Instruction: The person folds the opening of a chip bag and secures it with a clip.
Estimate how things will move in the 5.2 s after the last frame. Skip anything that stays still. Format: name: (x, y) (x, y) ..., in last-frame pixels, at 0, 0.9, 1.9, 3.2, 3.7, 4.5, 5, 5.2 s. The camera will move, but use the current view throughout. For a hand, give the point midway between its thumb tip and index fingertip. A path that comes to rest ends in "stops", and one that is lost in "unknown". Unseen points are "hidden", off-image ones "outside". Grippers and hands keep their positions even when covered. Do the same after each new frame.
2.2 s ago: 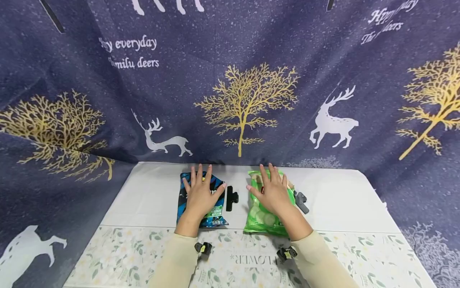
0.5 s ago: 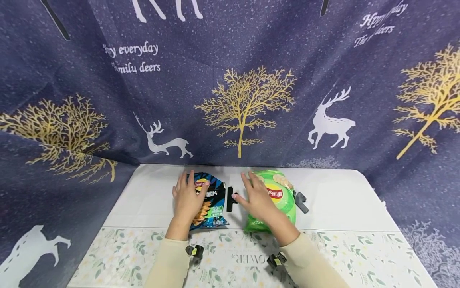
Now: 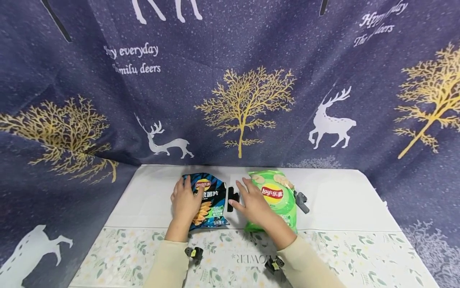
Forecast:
blue and black chip bag: (206, 202) (205, 201) (205, 201) (206, 199) (205, 196) stops
left hand: (194, 182) (190, 186) (193, 187) (193, 183) (191, 180) (185, 176) stops
right hand: (232, 191) (222, 200) (218, 205) (220, 203) (222, 200) (225, 193) (226, 190) (226, 189)

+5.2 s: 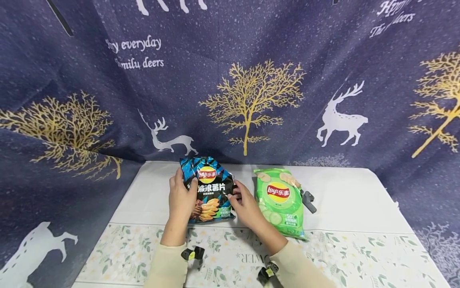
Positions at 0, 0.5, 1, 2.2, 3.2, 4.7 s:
left hand: (185, 173) (185, 173) (184, 172) (203, 163) (205, 166) (201, 169)

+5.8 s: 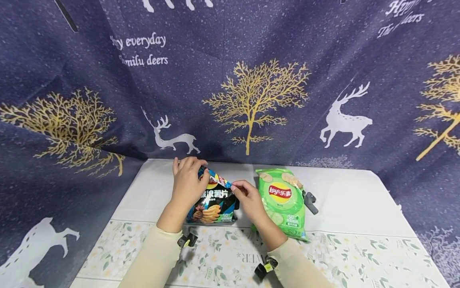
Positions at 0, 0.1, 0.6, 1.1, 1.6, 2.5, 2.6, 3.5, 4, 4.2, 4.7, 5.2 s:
black bag clip: (237, 202) (237, 202) (237, 202) (237, 202) (237, 202) (237, 202) (237, 202) (237, 194) stops
right hand: (230, 187) (230, 187) (230, 187) (230, 187) (231, 186) (235, 191) (234, 191) (235, 196) (236, 200) (236, 198) (238, 196) (238, 201)

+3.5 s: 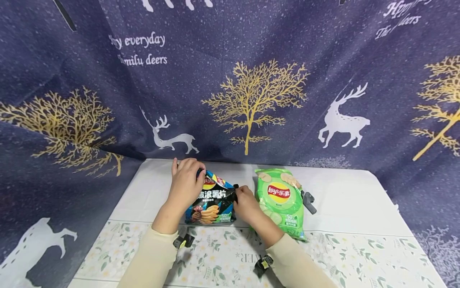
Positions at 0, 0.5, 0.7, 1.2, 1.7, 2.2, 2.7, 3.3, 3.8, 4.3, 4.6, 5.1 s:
black bag clip: (236, 194) (236, 194) (236, 193) (236, 194) (236, 194) (236, 196) (236, 196) (234, 193) (234, 187) (235, 181) (235, 178) (236, 177)
right hand: (234, 196) (234, 199) (235, 198) (236, 196) (237, 201) (237, 201) (237, 199) (234, 195) (234, 190) (234, 182) (236, 178) (238, 177)

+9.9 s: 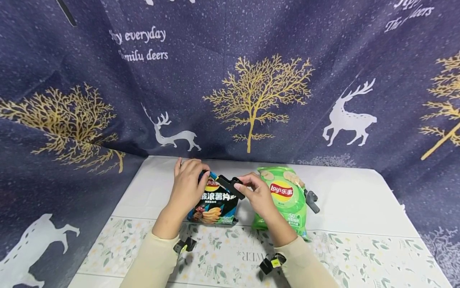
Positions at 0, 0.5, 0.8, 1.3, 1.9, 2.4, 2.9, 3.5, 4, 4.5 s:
black bag clip: (231, 186) (231, 185) (229, 184) (228, 183) (227, 182) (226, 181) stops
right hand: (235, 184) (235, 183) (233, 184) (232, 182) (231, 180) (231, 180) stops

